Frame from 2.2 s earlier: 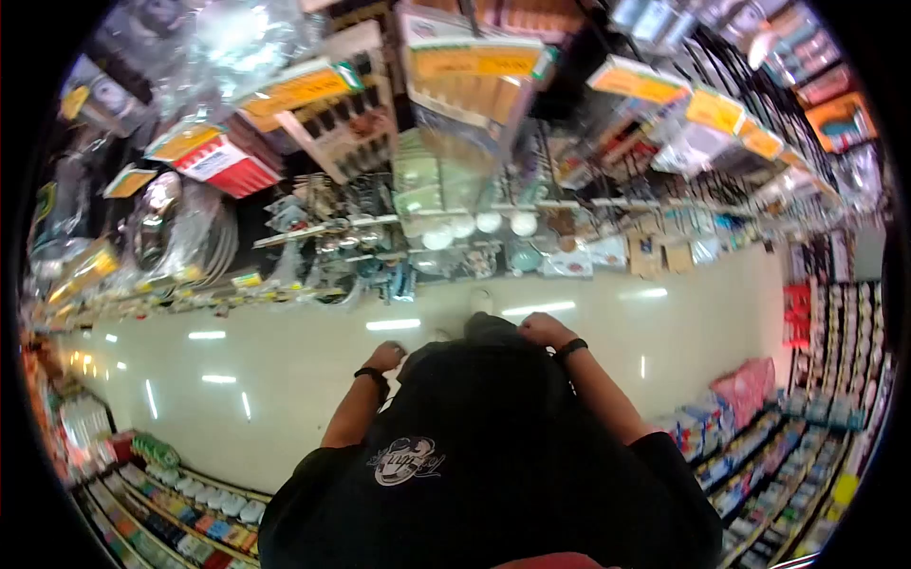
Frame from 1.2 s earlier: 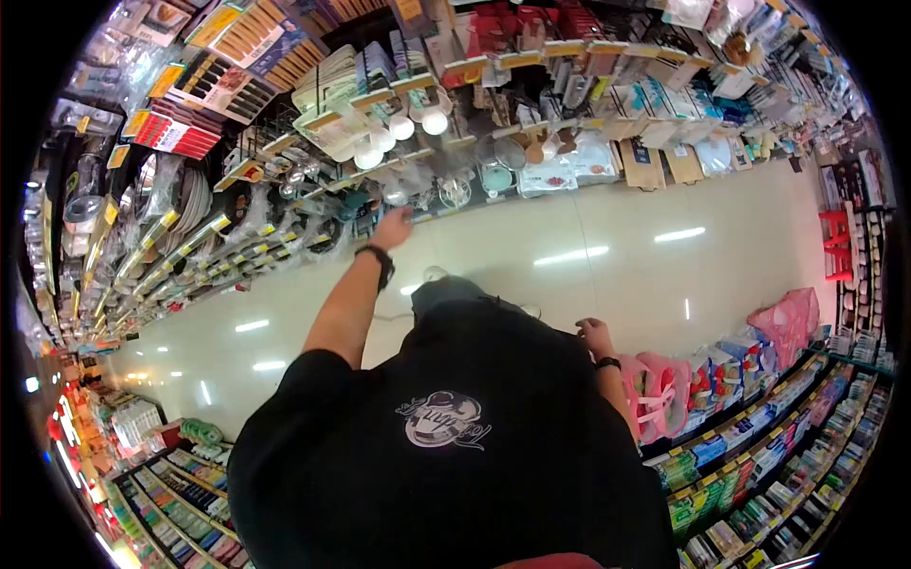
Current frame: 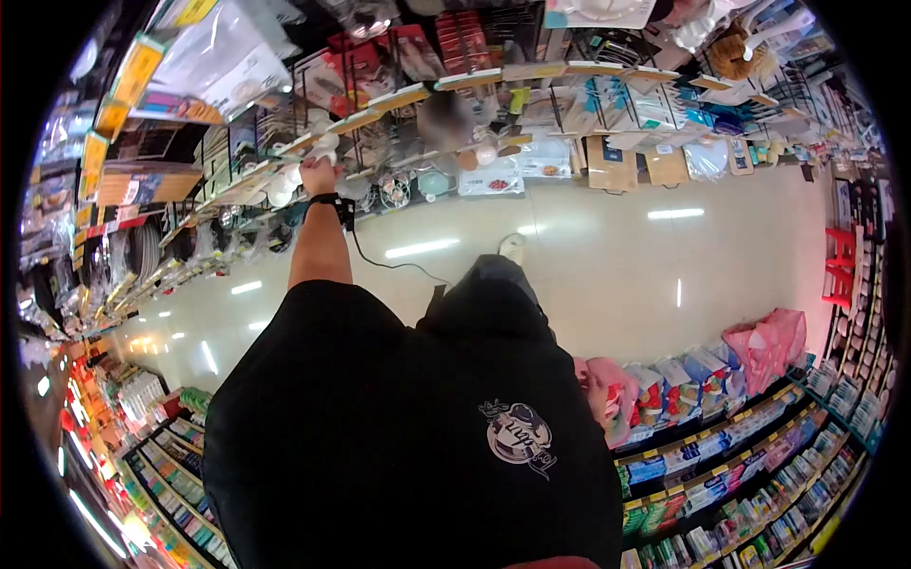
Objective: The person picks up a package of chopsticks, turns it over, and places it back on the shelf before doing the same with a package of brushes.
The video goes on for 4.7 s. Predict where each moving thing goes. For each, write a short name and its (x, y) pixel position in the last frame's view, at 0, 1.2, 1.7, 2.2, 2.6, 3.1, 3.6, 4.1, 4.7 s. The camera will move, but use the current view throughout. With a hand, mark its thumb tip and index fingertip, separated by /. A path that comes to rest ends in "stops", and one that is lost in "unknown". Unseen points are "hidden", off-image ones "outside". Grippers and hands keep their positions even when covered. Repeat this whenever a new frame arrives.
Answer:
left hand: (328, 156)/(313, 157) (640, 218)/(632, 217) (689, 224)/(684, 222) (762, 203)/(754, 202) (785, 223)/(781, 222) (793, 203)/(790, 197) (849, 241)/(850, 242) (823, 224)/(819, 223) (847, 231)/(843, 230)
right hand: (590, 374)/(584, 373) (695, 351)/(688, 351) (682, 359)/(676, 363) (771, 329)/(765, 328) (764, 327)/(757, 331) (807, 312)/(802, 312) (845, 303)/(841, 300) (808, 332)/(805, 334) (853, 293)/(850, 292)

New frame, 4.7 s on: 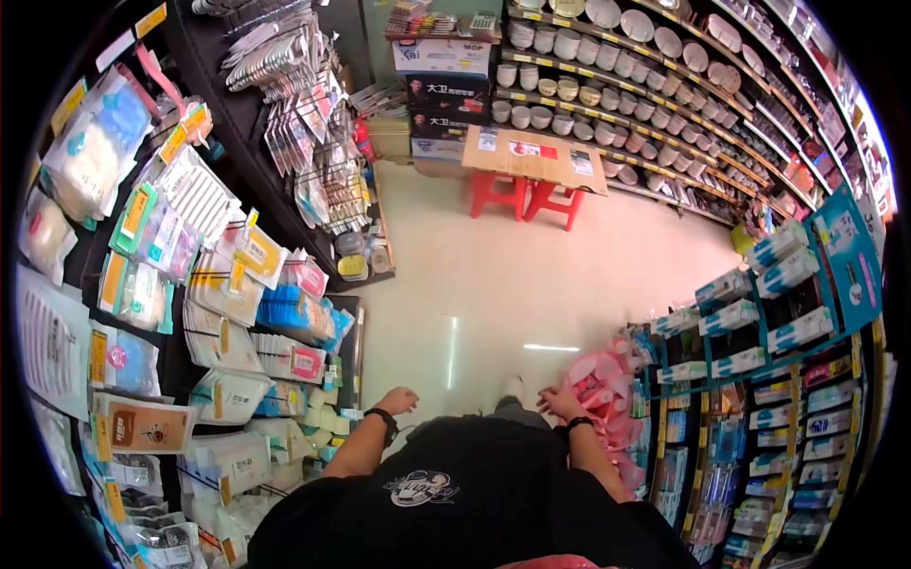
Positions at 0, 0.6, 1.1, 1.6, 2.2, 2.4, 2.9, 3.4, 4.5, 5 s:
pink-edged package of bamboo chopsticks: (410, 10) (410, 10) (410, 10) (410, 10) (410, 10) (410, 10) (410, 10) (410, 10) outside (456, 10)
left hand: (417, 398)/(416, 402) (417, 405)/(411, 407) (415, 289)/(414, 297) (387, 244)/(384, 249) (356, 95)/(339, 93) (347, 85)/(324, 90) (380, 65)/(368, 60) (392, 21)/(392, 19) outside (433, 8)/(435, 7)
right hand: (541, 393)/(538, 394) (547, 340)/(549, 342) (517, 242)/(517, 248) (484, 177)/(485, 184) (474, 163)/(474, 168) (471, 149)/(474, 153) (449, 101)/(450, 106) (436, 42)/(434, 44) outside (449, 13)/(448, 12)

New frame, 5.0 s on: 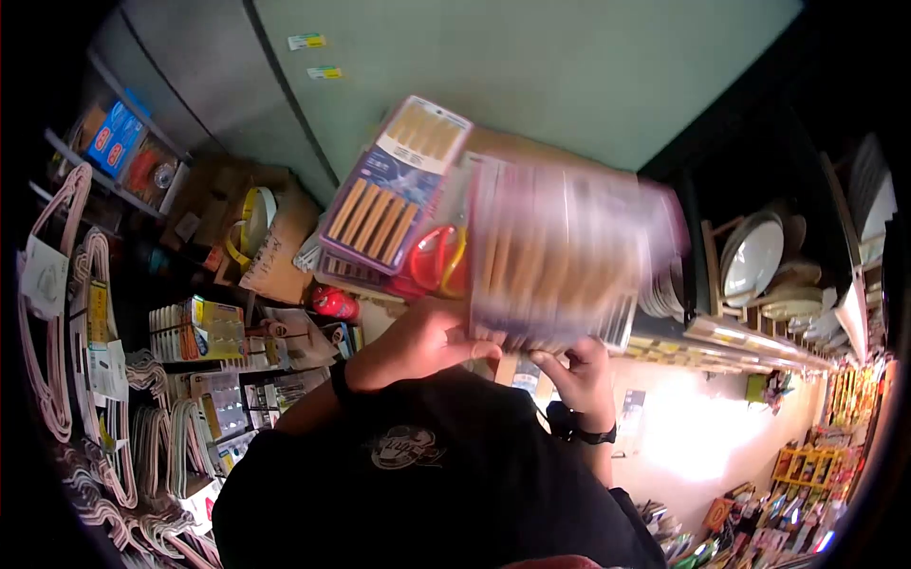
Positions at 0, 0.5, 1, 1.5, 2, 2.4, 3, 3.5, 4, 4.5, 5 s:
pink-edged package of bamboo chopsticks: (558, 256) (630, 338) (660, 404) (624, 488) outside outside outside outside outside outside outside
left hand: (482, 352)/(491, 332) (557, 418)/(566, 397) (598, 411)/(606, 401) (591, 457)/(604, 451) outside outside outside outside outside outside outside
right hand: (531, 371)/(531, 345) (578, 435)/(579, 410) (596, 437)/(605, 422) (581, 484)/(595, 468) outside outside outside outside outside outside outside

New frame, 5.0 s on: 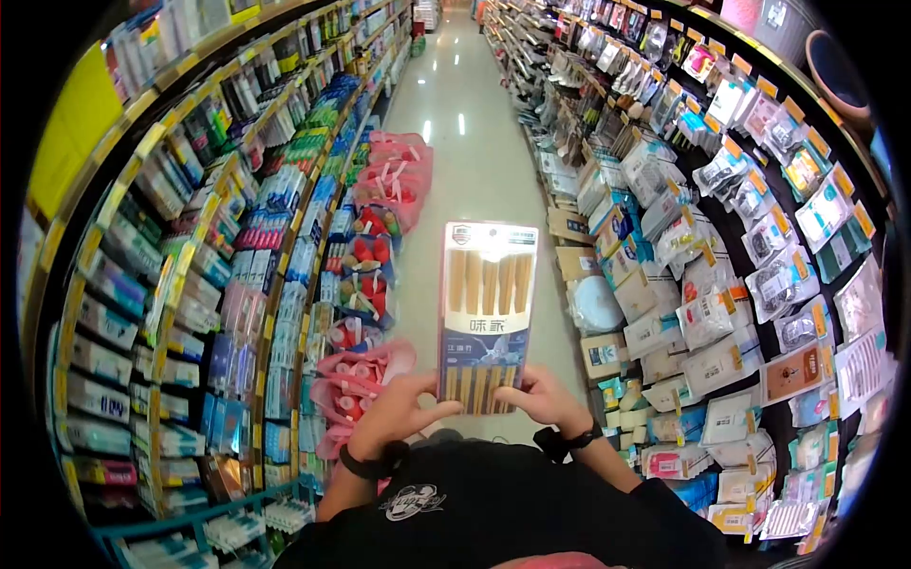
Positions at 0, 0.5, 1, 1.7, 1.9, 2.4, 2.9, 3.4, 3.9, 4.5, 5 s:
pink-edged package of bamboo chopsticks: (485, 319) (505, 224) (523, 157) (520, 107) (504, 67) (485, 60) (493, 39) (523, 38) (521, 37) (514, 31) (500, 26)
left hand: (455, 411)/(461, 390) (456, 282)/(469, 270) (506, 177)/(508, 169) (495, 99)/(498, 93) (485, 85)/(490, 79) (475, 75)/(477, 72) (490, 52)/(492, 49) (513, 45)/(515, 43) (512, 42)/(515, 40) (508, 29)/(509, 27) (499, 30)/(498, 30)
right hand: (495, 402)/(486, 388) (501, 289)/(492, 276) (537, 185)/(526, 178) (511, 101)/(507, 97) (503, 82)/(500, 78) (490, 72)/(485, 72) (503, 52)/(498, 50) (522, 48)/(520, 47) (522, 47)/(521, 47) (515, 31)/(514, 30) (508, 30)/(506, 30)

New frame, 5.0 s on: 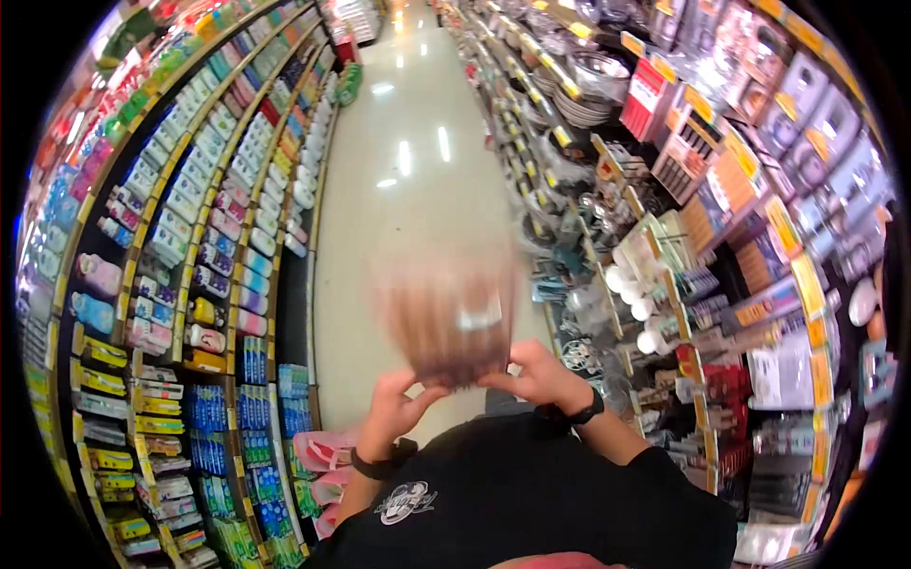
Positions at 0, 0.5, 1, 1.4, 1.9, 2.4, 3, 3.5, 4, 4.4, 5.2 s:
pink-edged package of bamboo chopsticks: (448, 316) (540, 150) (644, 174) (712, 249) (734, 238) (734, 246) (740, 249) (745, 258) stops
left hand: (444, 391)/(440, 382) (508, 235)/(508, 230) (592, 232)/(602, 223) (649, 247)/(664, 246) (681, 245)/(698, 244) (671, 247)/(692, 246) (690, 249)/(703, 251) (694, 266)/(706, 264) (696, 274)/(706, 267) (695, 275)/(705, 266) (714, 271)/(707, 266)
right hand: (486, 385)/(477, 368) (546, 244)/(535, 237) (622, 248)/(622, 234) (655, 292)/(665, 289) (696, 272)/(710, 277) (683, 282)/(701, 283) (695, 282)/(715, 285) (706, 291)/(723, 289) (710, 304)/(718, 299) (706, 310)/(715, 303) (647, 332)/(653, 328)

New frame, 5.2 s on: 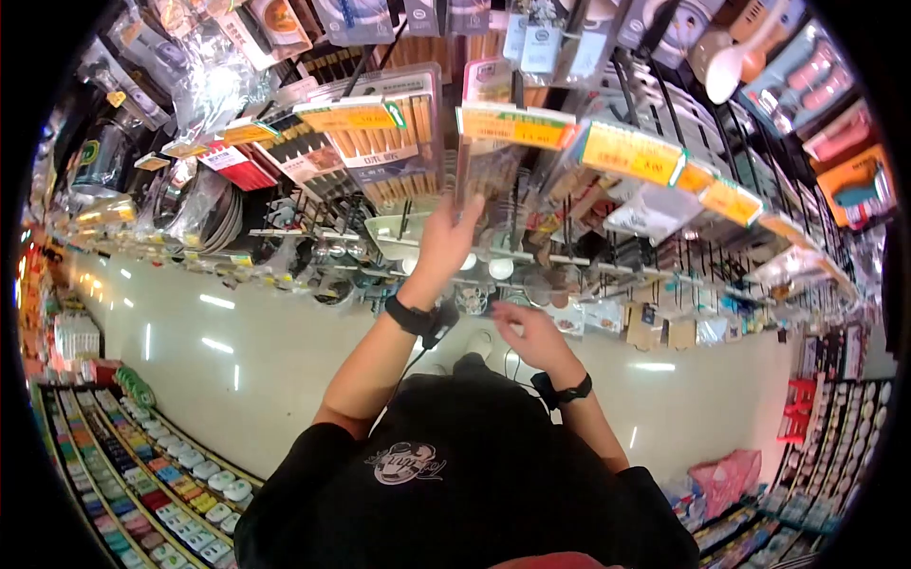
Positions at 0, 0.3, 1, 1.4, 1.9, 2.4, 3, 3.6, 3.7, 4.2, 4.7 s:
left hand: (476, 204)/(462, 197) (440, 316)/(434, 293) (516, 395)/(507, 395) (585, 396)/(578, 393) (634, 374)/(633, 371) (705, 368)/(698, 368) (725, 381)/(720, 377) (749, 394)/(744, 389) (736, 383)/(730, 377) (781, 381)/(776, 378) (792, 386)/(790, 384)
right hand: (502, 327)/(499, 309) (498, 408)/(506, 409) (593, 468)/(588, 466) (574, 506)/(567, 507) (658, 480)/(651, 479) (679, 481)/(674, 479) (729, 484)/(721, 487) (753, 474)/(751, 475) (752, 475)/(749, 477) (773, 463)/(769, 467) (768, 464)/(766, 464)

